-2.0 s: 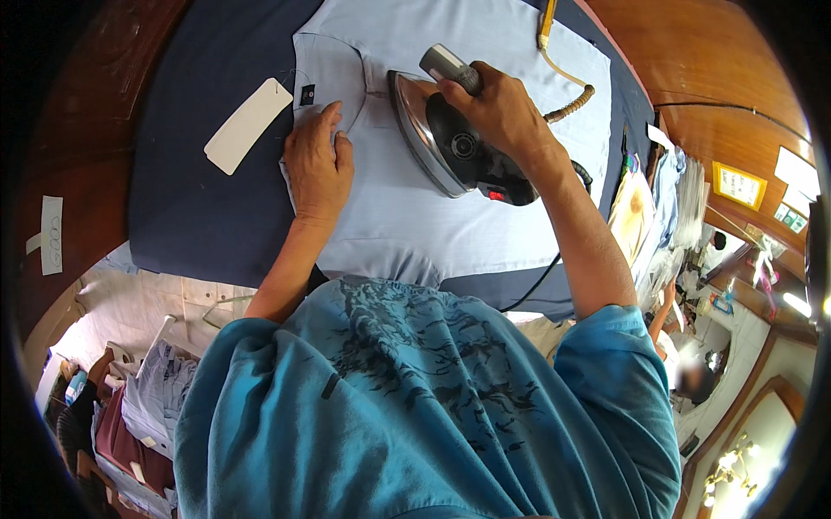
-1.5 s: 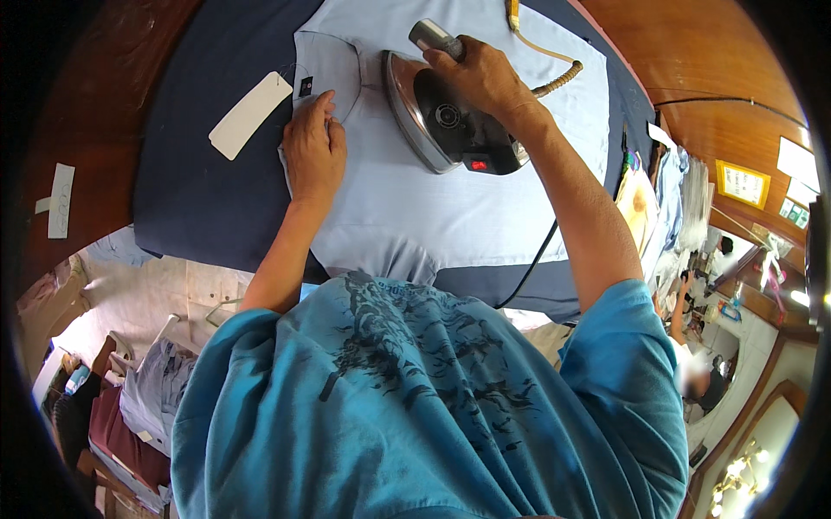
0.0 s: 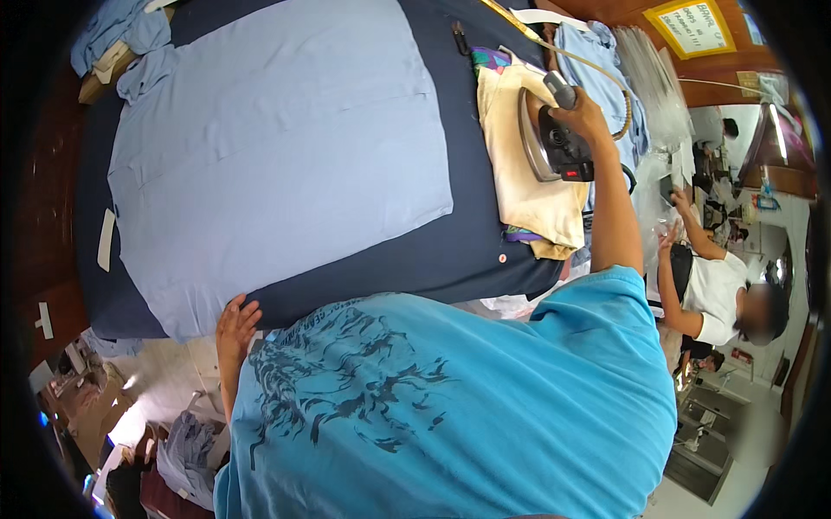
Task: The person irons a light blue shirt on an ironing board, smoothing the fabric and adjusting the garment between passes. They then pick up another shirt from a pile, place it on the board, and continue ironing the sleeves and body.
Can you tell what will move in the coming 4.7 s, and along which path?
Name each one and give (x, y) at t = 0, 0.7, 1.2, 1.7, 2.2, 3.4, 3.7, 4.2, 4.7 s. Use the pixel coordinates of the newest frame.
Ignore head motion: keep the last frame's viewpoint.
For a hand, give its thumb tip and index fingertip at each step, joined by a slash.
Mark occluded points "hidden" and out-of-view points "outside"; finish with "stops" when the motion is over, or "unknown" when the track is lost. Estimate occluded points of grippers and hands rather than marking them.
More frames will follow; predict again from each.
black and silver steam iron: (557, 135) (578, 123) (578, 123) (578, 123) (578, 123) hidden hidden hidden hidden
light blue shirt: (280, 162) (280, 162) (263, 145) (448, 230) (558, 393) (570, 466) (574, 478) (538, 432) (538, 431)
left hand: (234, 302)/(239, 291) (259, 289)/(268, 271) (157, 329)/(169, 308) unknown
right hand: (557, 112)/(576, 92) (261, 33)/(255, 22) outside (665, 424)/(673, 405) (571, 517)/(582, 515) outside (559, 517)/(560, 518) (536, 461)/(535, 463) (528, 484)/(527, 486)

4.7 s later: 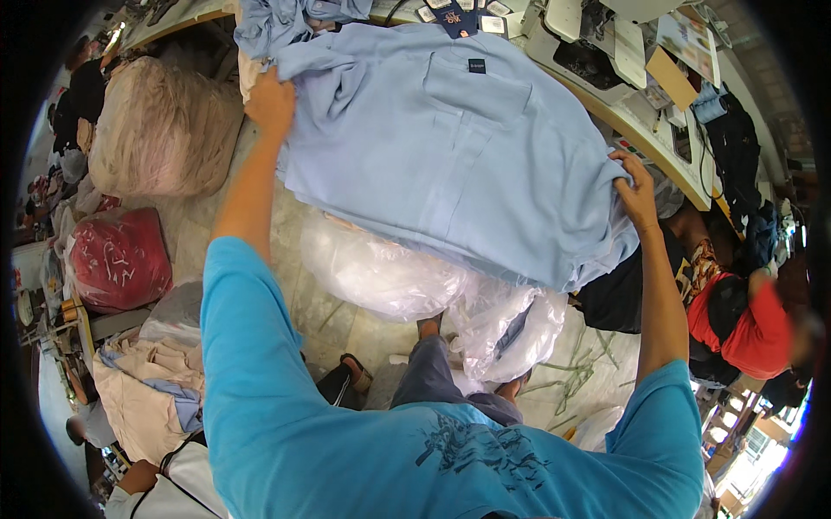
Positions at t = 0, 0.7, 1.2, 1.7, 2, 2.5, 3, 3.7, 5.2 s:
light blue shirt: (448, 156) (462, 158) (495, 174) (489, 170) (488, 171) (488, 168) (471, 164) (458, 168) hidden
left hand: (286, 79)/(265, 74) (351, 67)/(355, 49) (529, 109)/(538, 100) (524, 101)/(531, 95) (524, 102)/(531, 94) (529, 97)/(535, 91) (474, 84)/(483, 69) (386, 38)/(377, 28) (645, 407)/(643, 401)
right hand: (614, 178)/(616, 167) (653, 189)/(657, 186) (641, 217)/(641, 204) (678, 237)/(682, 218) (578, 131)/(579, 123) (599, 121)/(602, 107) (566, 124)/(573, 114) (555, 100)/(566, 98) (600, 493)/(600, 489)

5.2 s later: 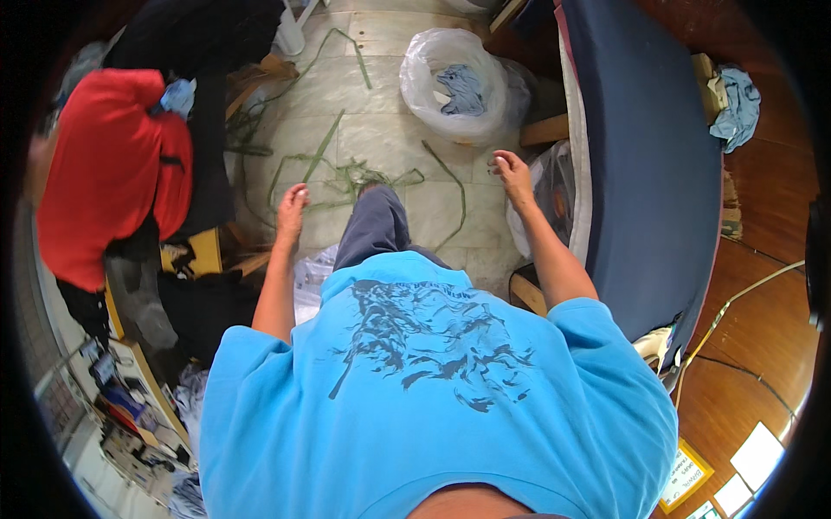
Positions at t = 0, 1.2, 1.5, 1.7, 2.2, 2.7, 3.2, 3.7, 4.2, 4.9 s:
light blue shirt: (460, 91) (483, 7) outside outside (640, 111) (641, 148) (658, 149) (748, 137) (708, 144) (749, 155)
left hand: (300, 192)/(302, 188) (401, 139)/(400, 132) (488, 24)/(471, 3) outside (680, 61)/(685, 55) (618, 98)/(629, 92) (621, 98)/(618, 93) unknown
right hand: (499, 158)/(494, 154) (535, 62)/(530, 60) unknown

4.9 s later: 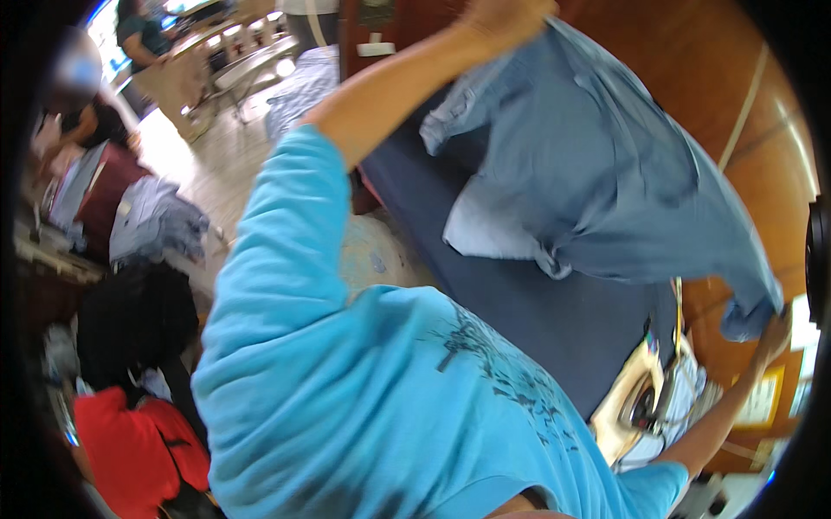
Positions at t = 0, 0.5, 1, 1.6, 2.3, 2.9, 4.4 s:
light blue shirt: (591, 169) (543, 171) (504, 217) (521, 229) (521, 221) (521, 222) (546, 222)
left hand: (545, 12)/(541, 8) outside (515, 135)/(523, 129) (549, 174)/(553, 174) (557, 180)/(567, 165) (507, 269)/(518, 266) (592, 289)/(597, 283)
right hand: (780, 309)/(788, 300) (721, 341)/(736, 335) (593, 318)/(616, 308) (581, 331)/(594, 326) (582, 328)/(595, 324) (598, 353)/(599, 358) (612, 340)/(614, 333)

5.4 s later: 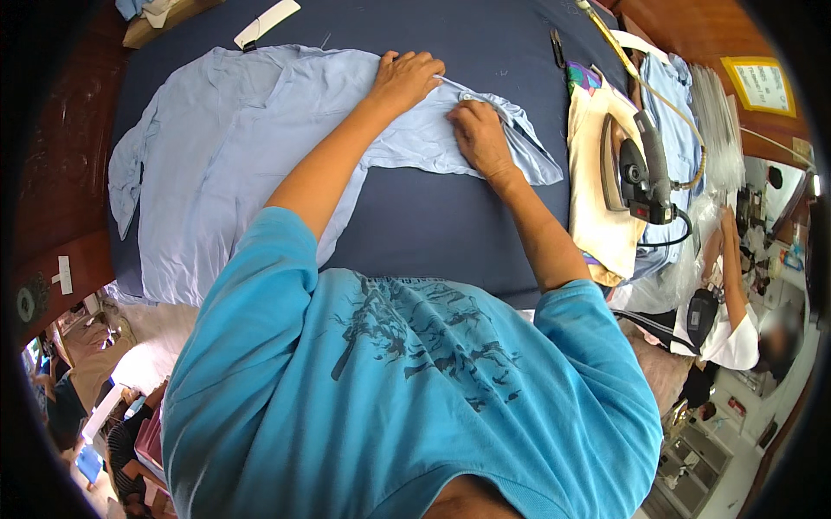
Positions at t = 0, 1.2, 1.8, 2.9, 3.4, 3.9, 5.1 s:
light blue shirt: (253, 149) (250, 162) (258, 158) (270, 157) (279, 151) (276, 152) (242, 142)
left hand: (437, 83)/(434, 74) (407, 98)/(405, 61) (390, 160)/(396, 152) (317, 65)/(304, 60) (312, 53)/(302, 45) (302, 49)/(290, 49) (348, 75)/(328, 41)
right hand: (457, 123)/(453, 113) (474, 150)/(470, 129) (479, 164)/(476, 154) (430, 136)/(421, 104) (392, 103)/(396, 69) (404, 110)/(415, 73) (525, 119)/(539, 92)

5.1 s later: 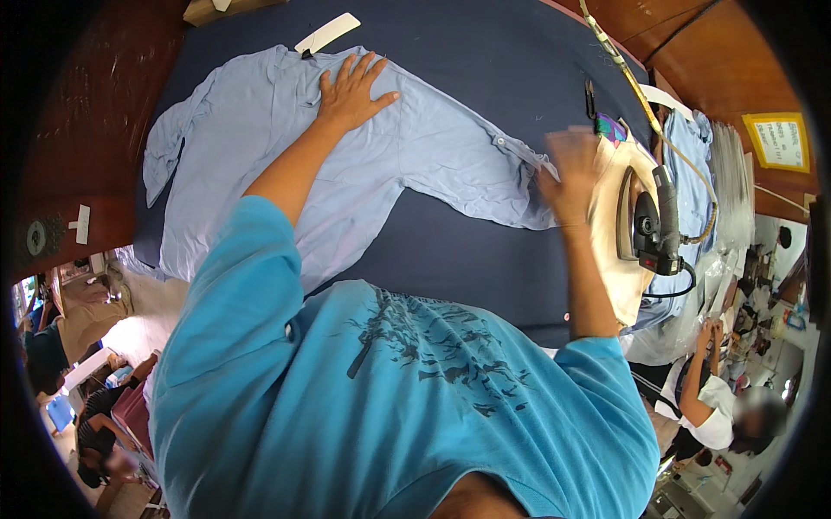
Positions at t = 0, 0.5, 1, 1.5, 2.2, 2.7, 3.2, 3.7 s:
black and silver steam iron: (648, 223) (644, 226) (459, 159) (455, 145) (428, 134) (472, 151) (533, 378) (493, 219)
right hand: (552, 164)/(568, 140) (648, 187)/(662, 194) (449, 115)/(485, 105) (450, 92)/(481, 98) (425, 72)/(457, 78) (465, 111)/(502, 101) (544, 357)/(574, 354) (503, 175)/(543, 170)

